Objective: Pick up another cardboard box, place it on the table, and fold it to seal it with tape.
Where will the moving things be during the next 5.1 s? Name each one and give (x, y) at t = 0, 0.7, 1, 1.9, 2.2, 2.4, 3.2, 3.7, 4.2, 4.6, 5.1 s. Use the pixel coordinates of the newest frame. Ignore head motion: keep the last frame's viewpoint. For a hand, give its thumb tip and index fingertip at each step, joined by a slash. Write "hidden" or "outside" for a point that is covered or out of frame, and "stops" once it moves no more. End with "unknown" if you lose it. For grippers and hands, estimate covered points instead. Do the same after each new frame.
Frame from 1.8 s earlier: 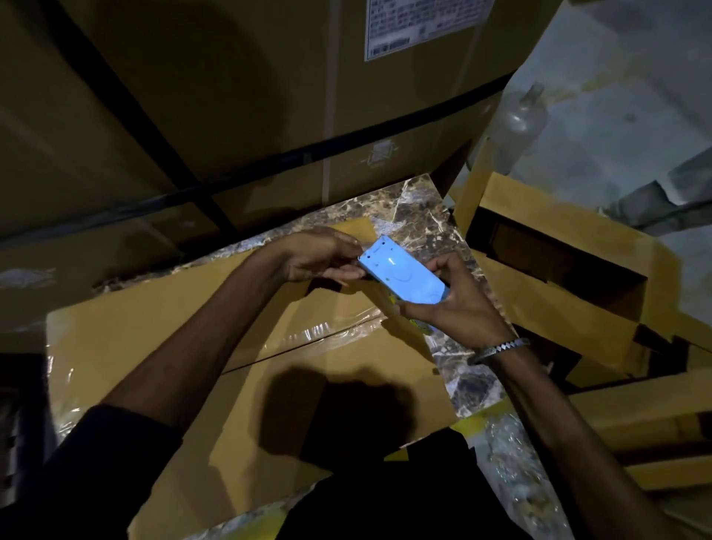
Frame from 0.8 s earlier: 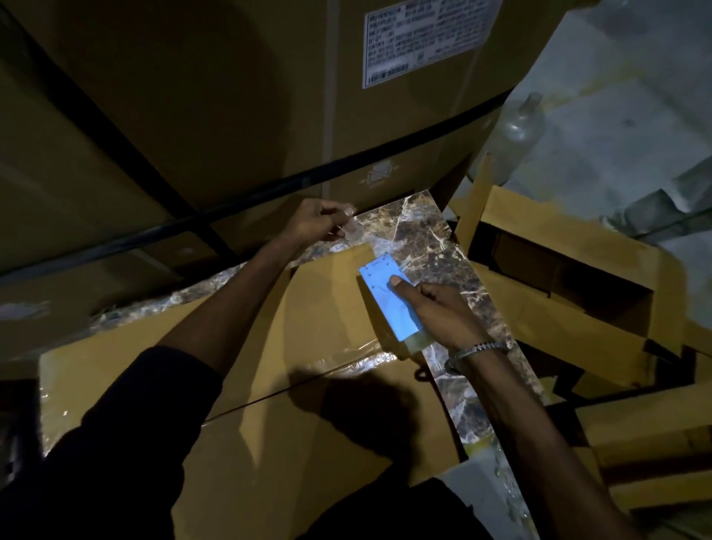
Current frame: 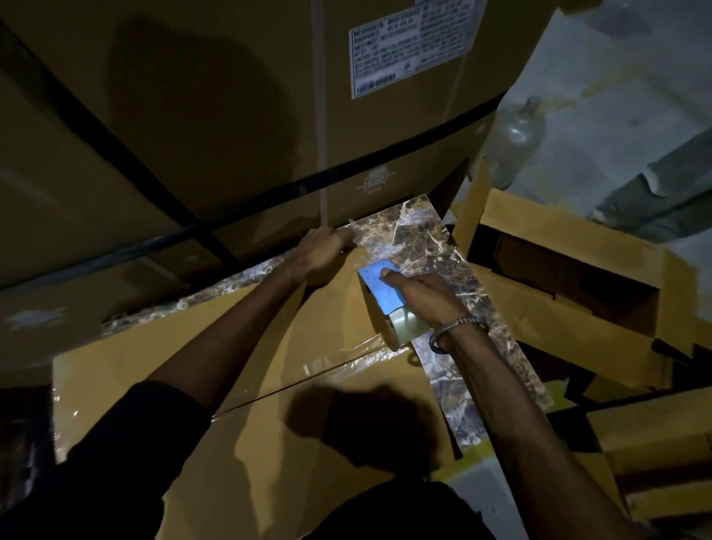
blue tape dispenser: (386, 293) (393, 307) (392, 307) (403, 323) (404, 329) (419, 354) (431, 387) (450, 449) (471, 504) outside outside
taped cardboard box: (256, 401) (256, 401) (256, 401) (256, 401) (256, 401) (256, 401) (246, 407) (241, 410) (238, 421) (240, 418) (248, 430)
left hand: (349, 245)/(351, 244) (362, 250)/(373, 238) (361, 250)/(371, 248) (372, 264)/(368, 261) (375, 264)/(366, 267) (374, 262)/(366, 264) (400, 300)/(396, 292) (418, 338)/(408, 332) (423, 348)/(420, 336) (424, 349)/(422, 336) (467, 446)/(462, 435)
right hand: (384, 269)/(414, 294) (384, 289)/(398, 315) (383, 286)/(399, 312) (401, 299)/(406, 328) (408, 305)/(422, 340) (419, 334)/(444, 370) (429, 373)/(428, 385) (454, 425)/(478, 477) (481, 498)/(477, 521) outside outside

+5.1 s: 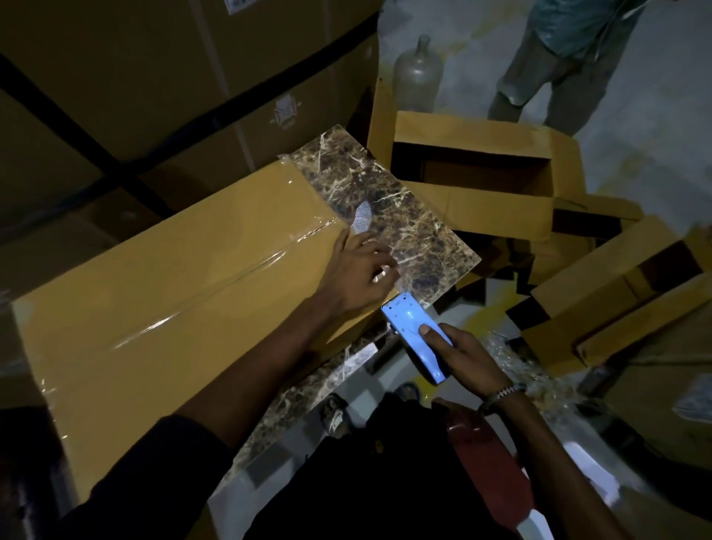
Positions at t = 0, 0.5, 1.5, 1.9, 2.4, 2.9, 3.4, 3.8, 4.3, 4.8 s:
blue tape dispenser: (417, 334) (414, 331) (413, 339) (423, 354) (450, 268) (436, 249) (434, 266) stops
taped cardboard box: (206, 298) (202, 299) (202, 304) (198, 304) (210, 294) (226, 275) (199, 294) (176, 308) (183, 295) (187, 295)
left hand: (395, 268)/(394, 269) (399, 288)/(402, 287) (402, 294)/(401, 293) (405, 291)/(402, 290) (401, 300)/(393, 281) (407, 258)/(386, 236) (352, 259)/(352, 242) (335, 281)/(328, 260) (288, 270)/(261, 252) (205, 294)/(168, 274)
right hand: (422, 327)/(417, 341) (420, 318)/(435, 349) (416, 316)/(423, 339) (429, 335)/(454, 363) (451, 272)/(463, 280) (442, 264)/(452, 263) (379, 257)/(378, 239) (318, 205)/(331, 210) unknown

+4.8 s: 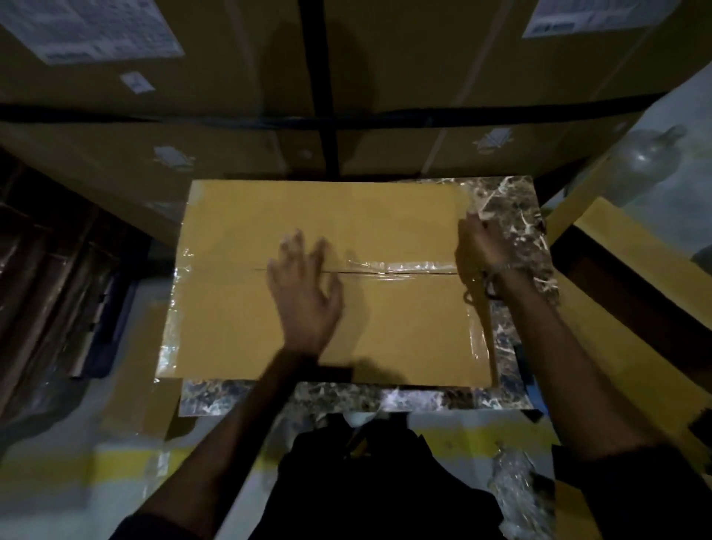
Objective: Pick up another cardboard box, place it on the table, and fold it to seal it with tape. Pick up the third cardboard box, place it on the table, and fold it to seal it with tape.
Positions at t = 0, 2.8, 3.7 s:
taped cardboard box: (325, 278) (42, 374) (20, 355)
left hand: (333, 278)/(317, 242) (39, 404)/(23, 405) (256, 345)/(262, 325)
right hand: (470, 204)/(472, 223) (85, 318)/(95, 288) (322, 342)/(340, 331)

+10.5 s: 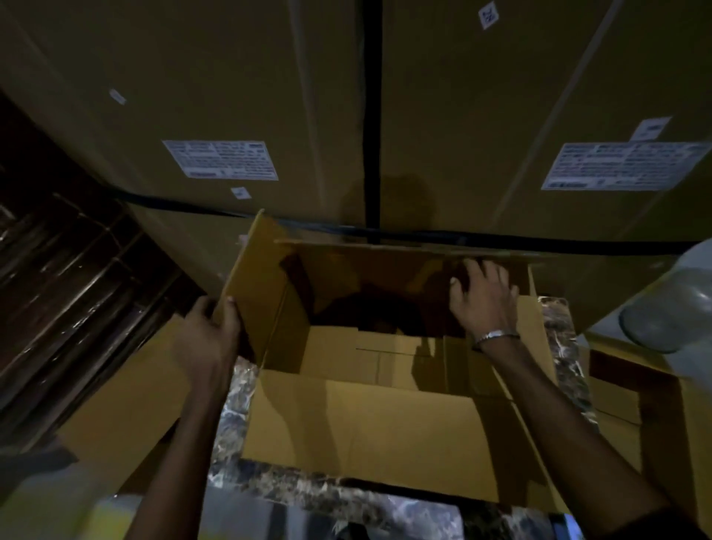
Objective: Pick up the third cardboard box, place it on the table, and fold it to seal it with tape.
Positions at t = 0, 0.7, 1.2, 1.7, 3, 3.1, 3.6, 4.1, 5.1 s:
cardboard box with black lettering: (395, 356) (407, 348) (407, 347) (406, 320) (401, 315) (404, 314) (402, 316) (399, 320) (413, 322)
left hand: (229, 295)/(222, 302) (338, 359)/(335, 348) (278, 377)/(272, 356) (226, 332)/(264, 347) (326, 331)/(313, 312) (326, 331)/(313, 313) (322, 297)/(283, 300) (346, 318)/(331, 290) (522, 497)/(525, 498)
right hand: (457, 283)/(468, 265) (460, 237)/(477, 201) (557, 391)/(569, 394) (575, 340)/(561, 359) (444, 246)/(478, 217) (427, 249)/(456, 223) (405, 325)/(433, 287) (417, 332)/(443, 297) outside

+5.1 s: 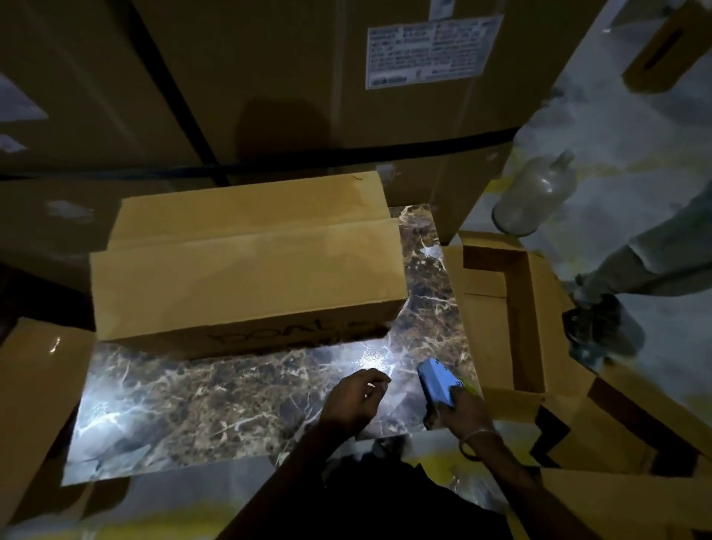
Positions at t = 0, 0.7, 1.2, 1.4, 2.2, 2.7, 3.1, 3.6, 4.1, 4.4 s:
blue tape dispenser: (439, 385) (388, 363) (163, 288) (86, 255) (4, 202) (14, 213) (14, 213) (25, 216) (72, 213) (110, 211)
cardboard box with black lettering: (254, 267) (254, 267) (254, 267) (254, 267) (245, 246) (261, 249) (251, 246) (249, 248) (264, 251) (274, 253)
left hand: (385, 385)/(390, 384) (339, 341)/(341, 333) (197, 289)/(202, 283) (148, 258)/(155, 257) (87, 251)/(76, 252) (117, 279)/(116, 279) (91, 253)/(102, 238) (86, 262)/(97, 241) (98, 265)/(103, 243) (105, 265)/(109, 249)
right hand: (435, 404)/(448, 411) (399, 354)/(384, 350) (234, 283)/(264, 287) (190, 259)/(226, 270) (121, 220)/(153, 226) (116, 226)/(153, 230) (118, 225)/(150, 229) (123, 226)/(158, 234) (163, 221)/(191, 230) (185, 226)/(217, 227)

